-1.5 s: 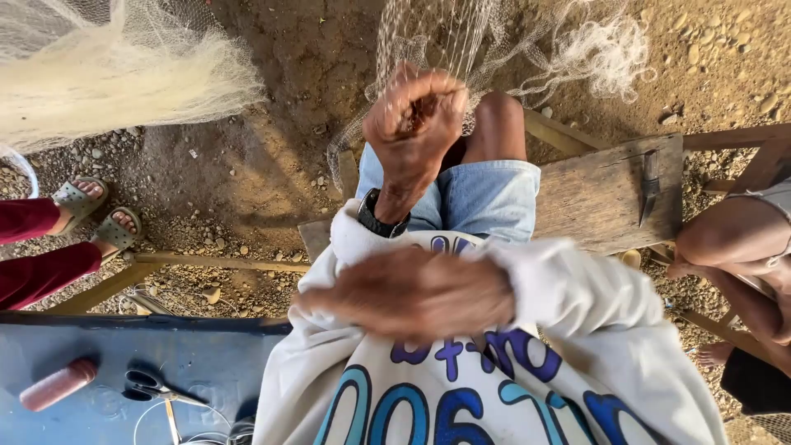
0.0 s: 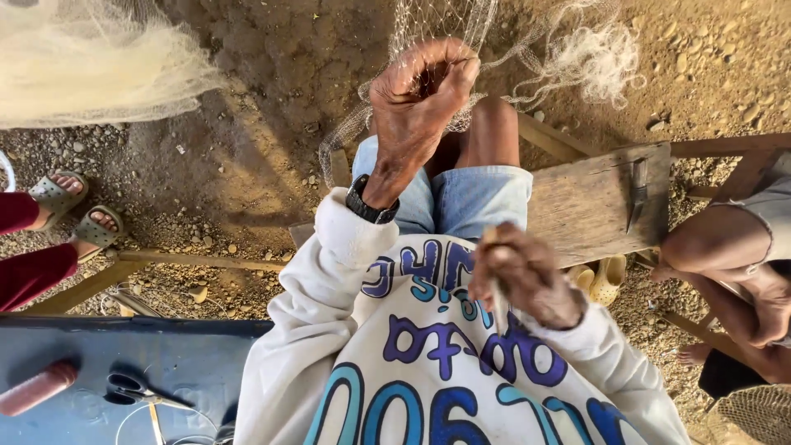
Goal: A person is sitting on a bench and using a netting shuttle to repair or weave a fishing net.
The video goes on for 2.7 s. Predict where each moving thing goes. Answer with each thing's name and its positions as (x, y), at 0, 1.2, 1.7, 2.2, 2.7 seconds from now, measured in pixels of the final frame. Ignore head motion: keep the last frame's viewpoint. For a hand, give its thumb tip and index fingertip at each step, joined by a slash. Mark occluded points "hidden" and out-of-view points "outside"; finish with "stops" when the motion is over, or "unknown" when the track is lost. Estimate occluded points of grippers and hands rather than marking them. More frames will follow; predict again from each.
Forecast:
wooden netting shuttle: (498, 294) (489, 134) hidden hidden hidden
white fishing net with loose open mesh: (439, 43) (444, 59) (439, 55) (430, 43) (436, 48)
left hand: (461, 68)/(477, 51) (467, 103)/(480, 87) (453, 102)/(461, 88) (457, 76)/(454, 63) (451, 88)/(463, 68)
right hand: (530, 259)/(491, 241) (493, 123)/(495, 123) unknown

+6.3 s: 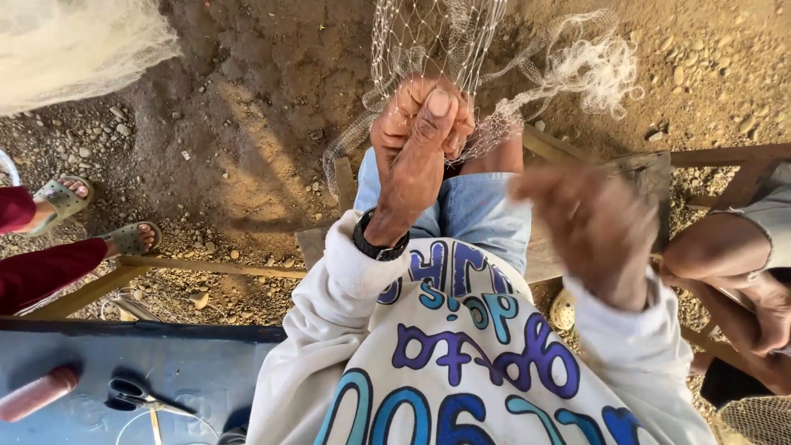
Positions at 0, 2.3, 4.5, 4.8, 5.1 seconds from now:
wooden netting shuttle: hidden (741, 180) (475, 126) (552, 193) (594, 228)
white fishing net with loose open mesh: (439, 59) (410, 22) (390, 40) (417, 46) (457, 63)
left hand: (451, 106)/(463, 119) (421, 56)/(435, 42) (380, 87)/(399, 78) (408, 87)/(430, 84) (439, 97)/(454, 97)
right hand: (537, 181)/(511, 168) outside (489, 227)/(480, 238) unknown

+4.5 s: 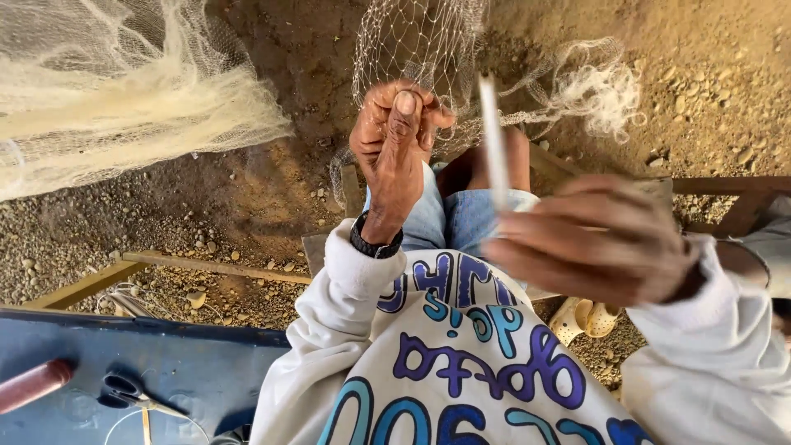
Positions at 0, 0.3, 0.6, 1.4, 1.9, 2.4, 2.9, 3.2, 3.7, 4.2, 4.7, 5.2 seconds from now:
wooden netting shuttle: (494, 146) (562, 212) (598, 248) (557, 269) (462, 306) (394, 351) (475, 191) (519, 105) (513, 110) (508, 107) (506, 103) (500, 278)
white fishing net with loose open mesh: (418, 59) (441, 66) (479, 84) (477, 97) (478, 101) (478, 94) (466, 79) (470, 77) (466, 76) (464, 76) (464, 75) (468, 69)
left hand: (405, 104)/(423, 95) (431, 104)/(451, 102) (460, 116)/(473, 116) (487, 149)/(494, 131) (505, 144)/(507, 140) (504, 133)/(504, 130) (491, 127)/(486, 114) (497, 131)/(496, 125) (491, 129)/(492, 121) (488, 127)/(487, 115) (488, 128)/(487, 114) (499, 113)/(495, 107)

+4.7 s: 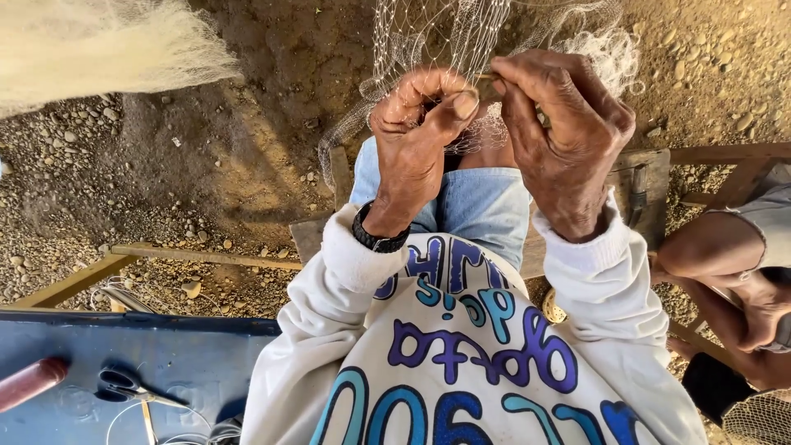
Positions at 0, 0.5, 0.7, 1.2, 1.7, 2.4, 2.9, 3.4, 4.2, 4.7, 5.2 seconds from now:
wooden netting shuttle: (488, 77) (483, 269) (484, 291) (512, 287) (464, 276) (468, 263) (464, 264) (549, 267) (509, 240) (468, 249) (378, 320)
white fishing net with loose open mesh: (439, 47) (443, 39) (449, 42) (453, 54) (477, 78) (468, 79) (464, 76) (462, 70) (455, 67) (486, 76) (467, 66)
left hand: (468, 106)/(467, 91) (479, 89)/(475, 82) (484, 86)/(481, 72) (469, 99)/(477, 88) (491, 124)/(495, 118) (484, 121)/(476, 110) (482, 118)/(476, 115) (474, 108)/(473, 103) (471, 111)/(465, 100) (488, 119)/(489, 102) (492, 107)/(489, 98)
right hand: (504, 68)/(504, 63) (475, 280)/(494, 272) (540, 296)/(497, 291) (491, 270)/(475, 267) (445, 253)/(437, 263) (452, 245)/(444, 254) (450, 240)/(443, 250) (541, 247)/(529, 237) (509, 245)/(502, 229) (483, 252)/(468, 240) (425, 307)/(378, 310)

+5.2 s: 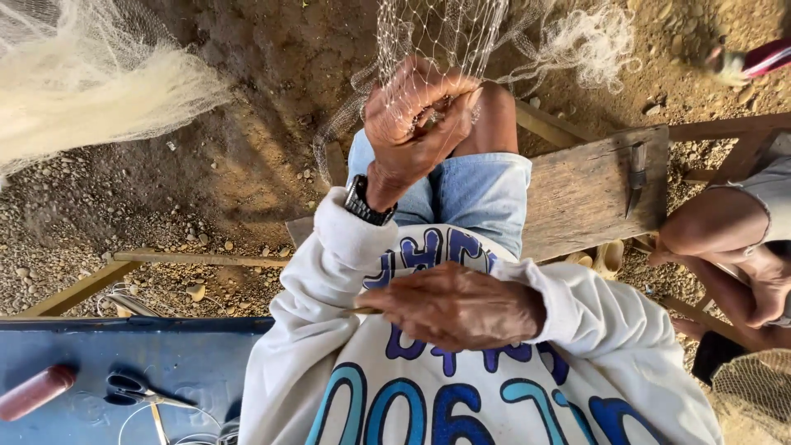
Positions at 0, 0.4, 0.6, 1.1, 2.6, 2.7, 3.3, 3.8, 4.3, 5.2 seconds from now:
wooden netting shuttle: (368, 310) (459, 180) (539, 65) (506, 34) hidden (503, 209) (499, 200) (556, 138) (491, 146) (468, 91)
white fishing net with loose open mesh: (440, 47) (423, 33) (434, 36) (445, 40) (455, 27) (462, 24) (581, 16) (406, 32) (420, 34) (425, 24)
left hand: (469, 88)/(465, 79) (455, 76)/(450, 68) (464, 90)/(462, 91) (467, 106)/(463, 92) (480, 68)/(480, 44) (512, 63)/(521, 39) (594, 62)/(573, 36) (416, 63)/(431, 41) (440, 84)/(462, 67) (428, 70)/(433, 48)

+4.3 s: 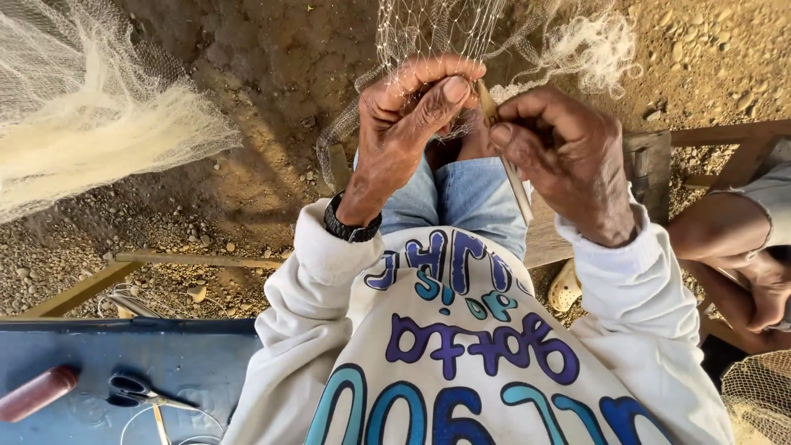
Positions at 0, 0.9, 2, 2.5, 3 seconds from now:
wooden netting shuttle: (504, 151) (484, 96) (467, 98) hidden hidden
white fishing net with loose open mesh: (439, 40) (444, 31) (423, 40) (399, 39) (414, 18)
left hand: (458, 89)/(478, 73) (446, 75)/(451, 54) (449, 91)/(448, 78) (429, 85)/(438, 78) (440, 61)/(432, 53)
right hand: (499, 131)/(498, 132) (493, 89)/(497, 73) (473, 86)/(470, 79) unknown

